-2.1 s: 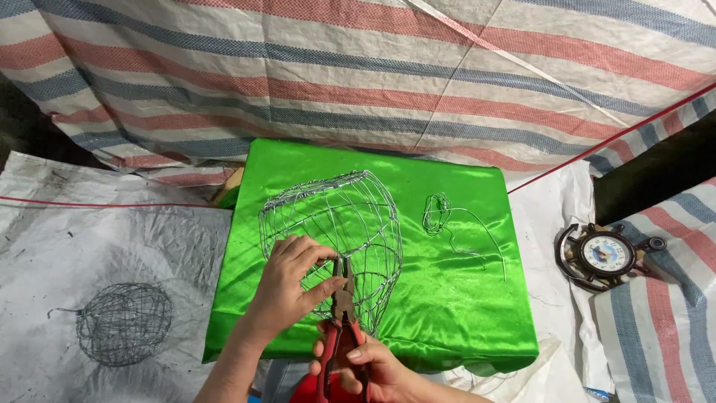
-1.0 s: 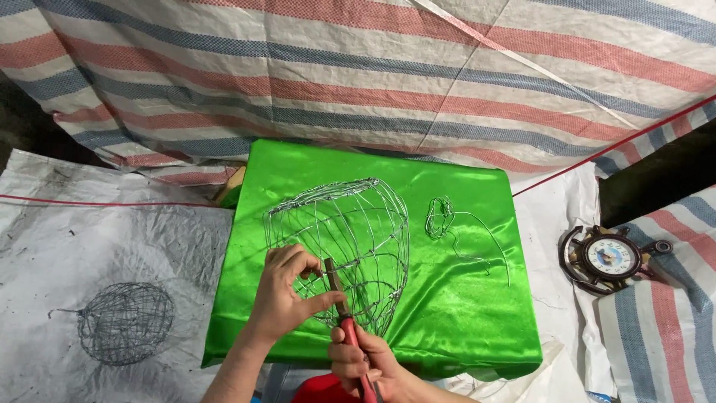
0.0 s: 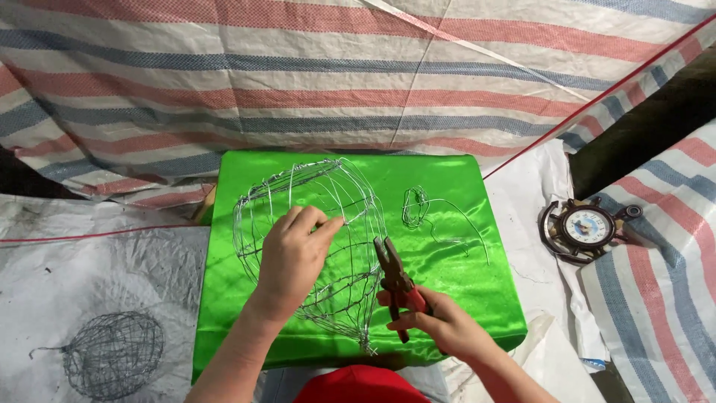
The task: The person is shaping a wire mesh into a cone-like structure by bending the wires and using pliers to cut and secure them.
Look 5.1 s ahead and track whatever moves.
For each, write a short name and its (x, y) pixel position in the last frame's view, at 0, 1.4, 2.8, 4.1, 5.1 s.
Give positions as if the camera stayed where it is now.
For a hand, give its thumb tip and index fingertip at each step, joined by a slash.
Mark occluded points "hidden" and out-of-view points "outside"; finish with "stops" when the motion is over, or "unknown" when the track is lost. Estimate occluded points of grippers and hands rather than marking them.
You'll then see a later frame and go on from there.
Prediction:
red-handled pliers: (403, 291) (423, 264) (439, 262) (417, 249) (410, 294)
left hand: (332, 230)/(338, 214) (369, 222)/(391, 189) (366, 236)/(378, 204) (352, 242)/(365, 218) (351, 244)/(359, 223)
right hand: (398, 317)/(384, 296) (422, 283)/(418, 259) (437, 274)/(436, 248) (416, 257)/(426, 255) (407, 311)/(389, 301)

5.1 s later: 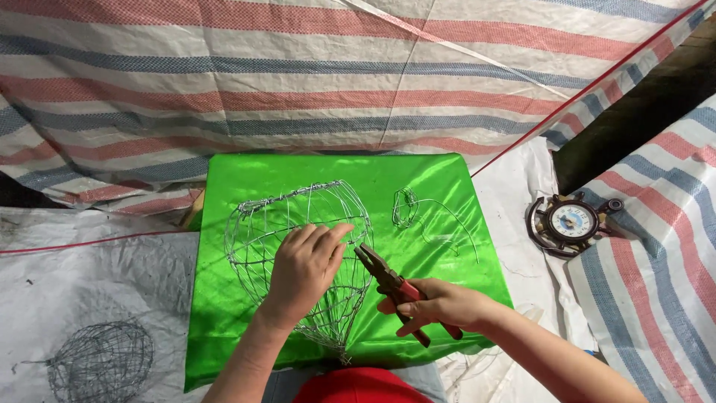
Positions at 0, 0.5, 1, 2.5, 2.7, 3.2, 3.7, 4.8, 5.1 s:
silver wire mesh cone: (304, 261) (306, 260) (306, 260) (302, 252) (301, 249) (304, 232) (314, 202) (240, 180) (266, 171)
red-handled pliers: (403, 292) (399, 287) (397, 288) (417, 271) stops
left hand: (343, 244)/(350, 224) (348, 244)/(355, 223) (350, 245)/(355, 229) (204, 253)/(243, 175) (134, 248)/(194, 153) unknown
right hand: (400, 310)/(382, 300) (394, 306)/(378, 289) (388, 303)/(383, 306) (337, 297)/(348, 254) (332, 293)/(336, 261) (344, 238)/(345, 236) (363, 215)/(363, 216) (365, 222)/(366, 202) (328, 236)/(360, 185)

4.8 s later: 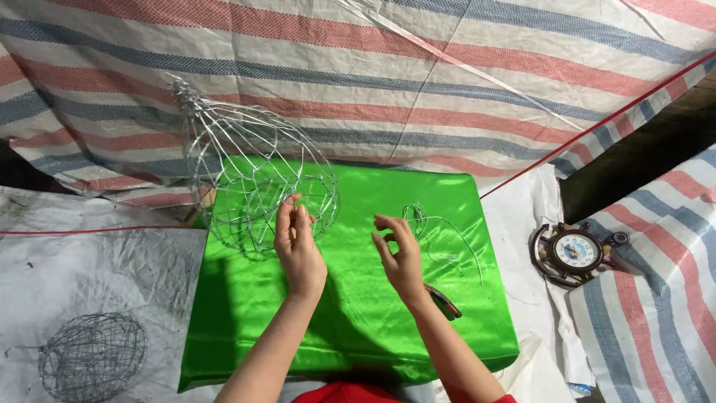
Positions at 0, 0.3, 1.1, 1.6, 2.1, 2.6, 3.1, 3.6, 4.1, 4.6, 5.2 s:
silver wire mesh cone: (257, 181) (283, 175) (316, 191) (314, 197) stops
left hand: (303, 210)/(302, 196) (329, 227)/(331, 215) (332, 237)/(340, 229) (318, 245)/(326, 242) (321, 272)/(301, 252) (349, 217)/(319, 180) (352, 214)/(317, 180) (346, 210)/(316, 179) (323, 206)/(307, 180) (321, 192)/(303, 162) (296, 214)/(273, 191)
right hand: (374, 233)/(377, 214) (336, 244)/(372, 196) (342, 258)/(375, 228) (330, 273)/(347, 248) (346, 272)/(367, 240) (334, 254)/(349, 224) (337, 253)/(342, 230) (345, 238)/(346, 220) (350, 226)/(352, 209) (332, 193)/(328, 186) (368, 226)/(367, 217)

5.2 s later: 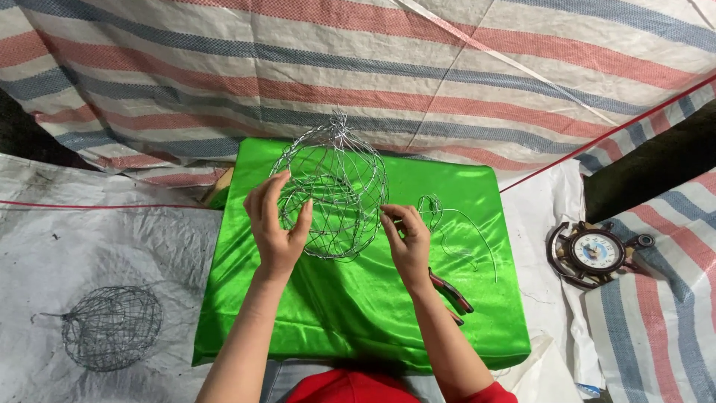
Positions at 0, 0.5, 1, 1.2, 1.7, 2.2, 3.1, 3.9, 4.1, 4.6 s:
silver wire mesh cone: (329, 188) (330, 190) (336, 189) (342, 189) (346, 187) (345, 187) (346, 188) (342, 191) stops
left hand: (311, 201)/(288, 176) (304, 238)/(270, 209) (327, 245)/(293, 220) (344, 246)/(310, 230) (353, 253)/(324, 229) (353, 253)/(325, 231) (340, 245)/(326, 231) (336, 242)/(315, 227) stops
right hand: (383, 216)/(383, 207) (359, 253)/(373, 234) (363, 251)/(376, 233) (353, 257)/(380, 233) (361, 246)/(385, 220) (367, 244)/(387, 217) (373, 240)/(403, 214) (388, 243)/(391, 235) (386, 247)/(388, 238) (382, 250)/(390, 239)

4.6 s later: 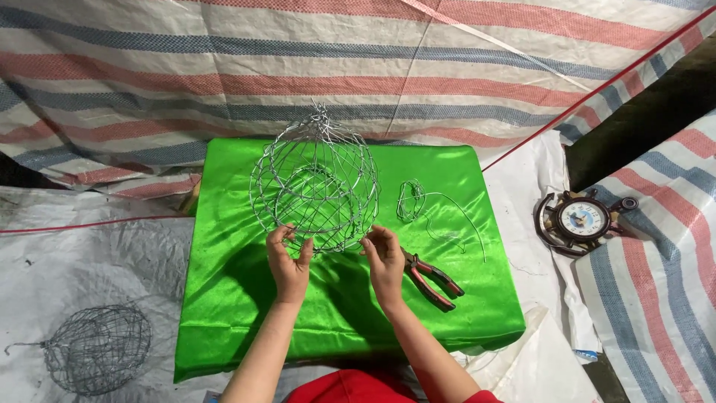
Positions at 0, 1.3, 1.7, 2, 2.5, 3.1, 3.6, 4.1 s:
silver wire mesh cone: (315, 185) (289, 173) (325, 166) (331, 175) stops
left hand: (312, 238)/(290, 224) (276, 237)/(262, 230) (285, 215)/(270, 195) (285, 209)/(275, 188) (341, 252)/(277, 199) (353, 252)/(298, 216) (350, 257)/(349, 253) (349, 266)/(353, 259)
right hand: (364, 242)/(372, 229) (344, 241)/(347, 233) (364, 243)/(357, 231) (358, 239)/(349, 232) (352, 233)/(347, 228) (346, 237)/(348, 237) (344, 236)/(349, 243) (351, 236)/(363, 257)

